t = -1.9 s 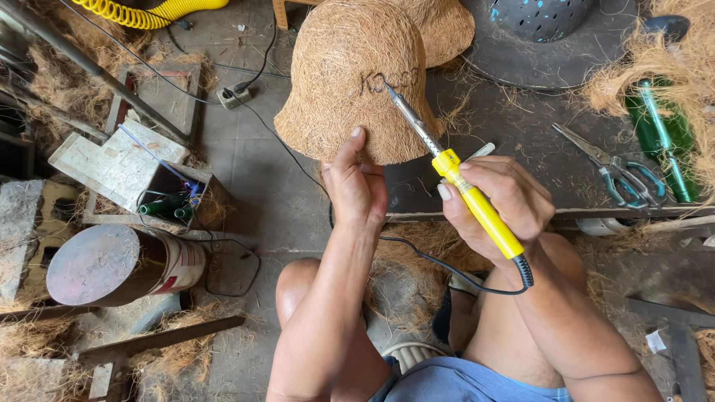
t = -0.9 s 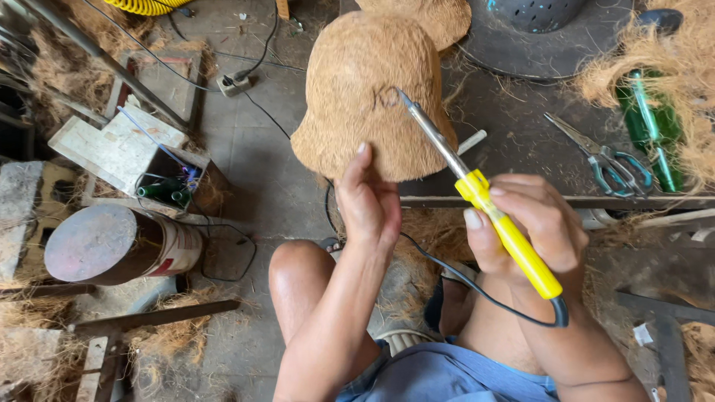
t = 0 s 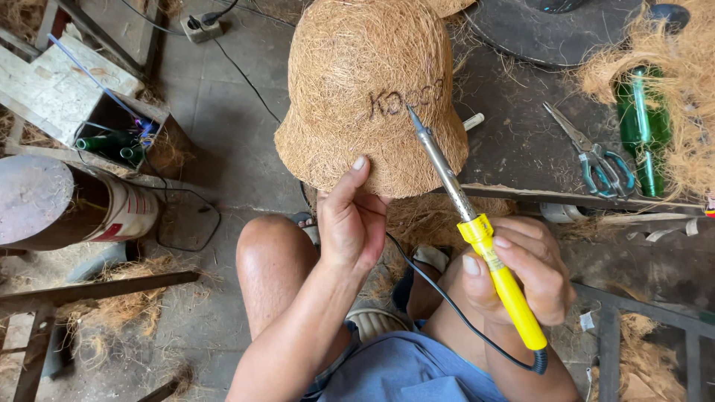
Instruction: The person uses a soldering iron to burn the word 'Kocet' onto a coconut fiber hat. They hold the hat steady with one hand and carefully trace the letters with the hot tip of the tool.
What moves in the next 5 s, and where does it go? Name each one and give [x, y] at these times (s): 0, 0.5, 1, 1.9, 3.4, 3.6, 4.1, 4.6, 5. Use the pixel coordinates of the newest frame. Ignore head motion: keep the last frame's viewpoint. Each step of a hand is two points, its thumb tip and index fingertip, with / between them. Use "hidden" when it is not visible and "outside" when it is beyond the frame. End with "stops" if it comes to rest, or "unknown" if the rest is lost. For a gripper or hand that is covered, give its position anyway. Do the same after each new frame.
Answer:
left hand: [366, 150]/[366, 153] [364, 163]/[349, 139] [368, 154]/[369, 153] [372, 157]/[372, 156] stops
right hand: [469, 262]/[499, 246] [468, 258]/[495, 245] [462, 253]/[491, 239] [462, 253]/[488, 239] [459, 257]/[484, 242] stops

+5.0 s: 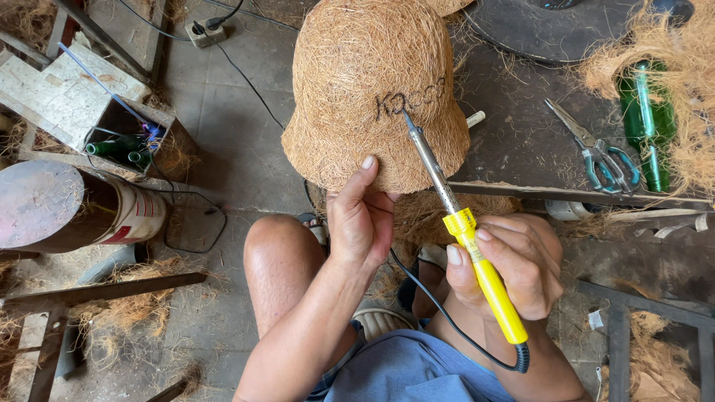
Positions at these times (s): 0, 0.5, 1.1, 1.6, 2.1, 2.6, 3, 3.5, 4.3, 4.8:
coconut fiber hat with burned lettering: [374, 95] [374, 95] [372, 93] [365, 86] [377, 74] [357, 78] [363, 77] [364, 76] [349, 77] [357, 82]
yellow-handled soldering iron: [460, 224] [460, 225] [474, 233] [476, 218] [521, 218] [495, 213] [488, 197] [486, 186] [493, 192] [477, 188]
left hand: [373, 151]/[373, 149] [373, 152]/[372, 148] [370, 149]/[370, 148] [360, 151]/[344, 123] [359, 107]/[344, 88] [349, 130]/[315, 101] [363, 127]/[341, 113] [364, 125]/[344, 115] [343, 115]/[319, 107] [355, 119]/[335, 100]
right hand: [453, 251]/[478, 238] [455, 251]/[479, 238] [471, 264]/[498, 249] [478, 247]/[508, 237] [526, 250]/[557, 234] [498, 243]/[529, 229] [493, 224]/[520, 214] [488, 213]/[519, 205] [496, 223]/[530, 208] [479, 215]/[508, 201]

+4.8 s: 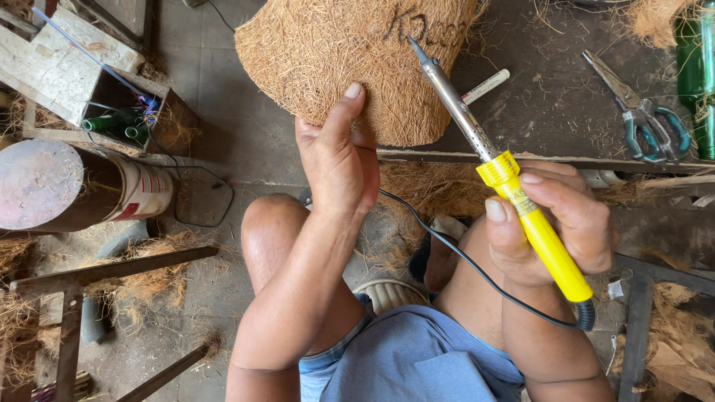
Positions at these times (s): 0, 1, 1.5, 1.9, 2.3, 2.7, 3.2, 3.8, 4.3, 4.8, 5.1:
coconut fiber hat with burned lettering: [357, 42] [357, 45] [357, 44] [363, 40] [395, 70] [410, 74] [448, 81] [437, 55] [367, 59] [368, 65] [380, 63]
yellow-handled soldering iron: [499, 171] [508, 166] [507, 164] [523, 175] [572, 78] [543, 69] [581, 81] [586, 109] [493, 229] [497, 214] [489, 212]
left hand: [356, 89]/[332, 67] [356, 92]/[328, 67] [356, 92]/[332, 67] [366, 103]/[352, 98] [388, 138]/[383, 129] [402, 154]/[390, 163] [401, 140]/[420, 80] [386, 107]/outside [342, 158]/[218, 58] [337, 143]/[232, 50] [349, 138]/[240, 46]
right hand: [502, 204]/[537, 186] [511, 197]/[549, 183] [510, 196]/[545, 181] [528, 214]/[565, 194] [593, 108]/[598, 89] [557, 95]/[567, 81] [591, 113]/[603, 99] [595, 145]/[613, 123] [497, 267]/[533, 242] [504, 246]/[538, 225] [497, 245]/[532, 222]

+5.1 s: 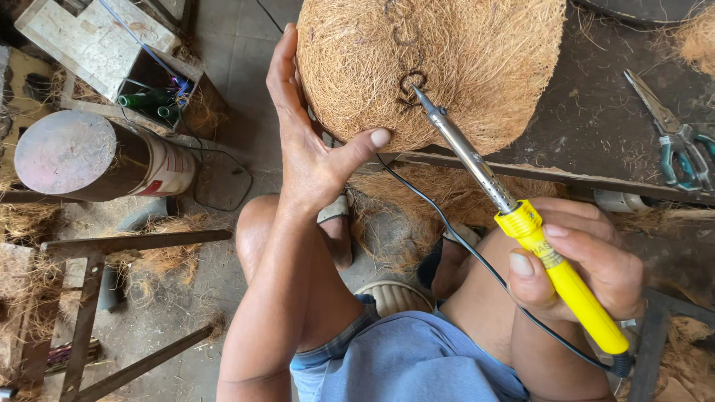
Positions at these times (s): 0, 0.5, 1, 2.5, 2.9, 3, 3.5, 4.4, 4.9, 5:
right hand: [524, 255]/[565, 236] [519, 251]/[559, 233] [516, 248]/[559, 231] [512, 244]/[552, 227] stops

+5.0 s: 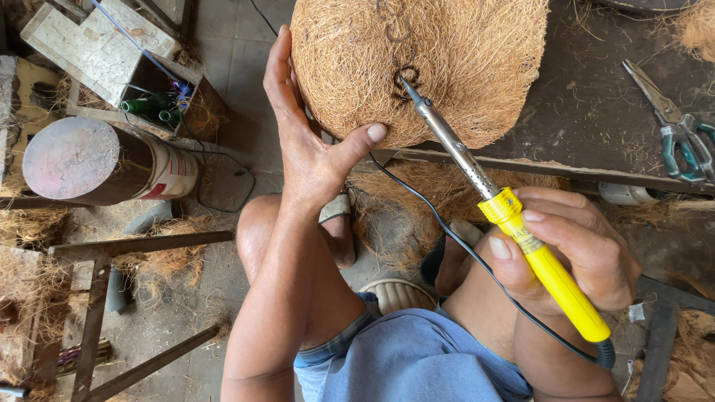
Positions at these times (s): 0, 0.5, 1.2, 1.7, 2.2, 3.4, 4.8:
yellow-handled soldering iron: [500, 208] [501, 207] [502, 208] [502, 207] [504, 206] [515, 207] [524, 212]
right hand: [503, 240]/[538, 223] [501, 239]/[538, 221] [502, 240]/[537, 223] [503, 239]/[537, 222] [503, 237]/[540, 220] [520, 239]/[555, 220] [527, 242]/[570, 228]

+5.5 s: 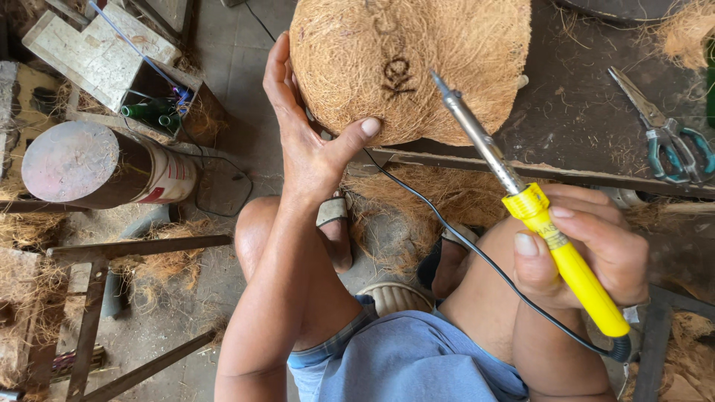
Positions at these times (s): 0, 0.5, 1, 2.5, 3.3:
yellow-handled soldering iron: [526, 203] [508, 204] [505, 201] [514, 211] [517, 209]
right hand: [528, 236]/[573, 220] [511, 231]/[546, 218] [508, 229]/[542, 215] [520, 240]/[558, 225] [519, 241]/[559, 224]

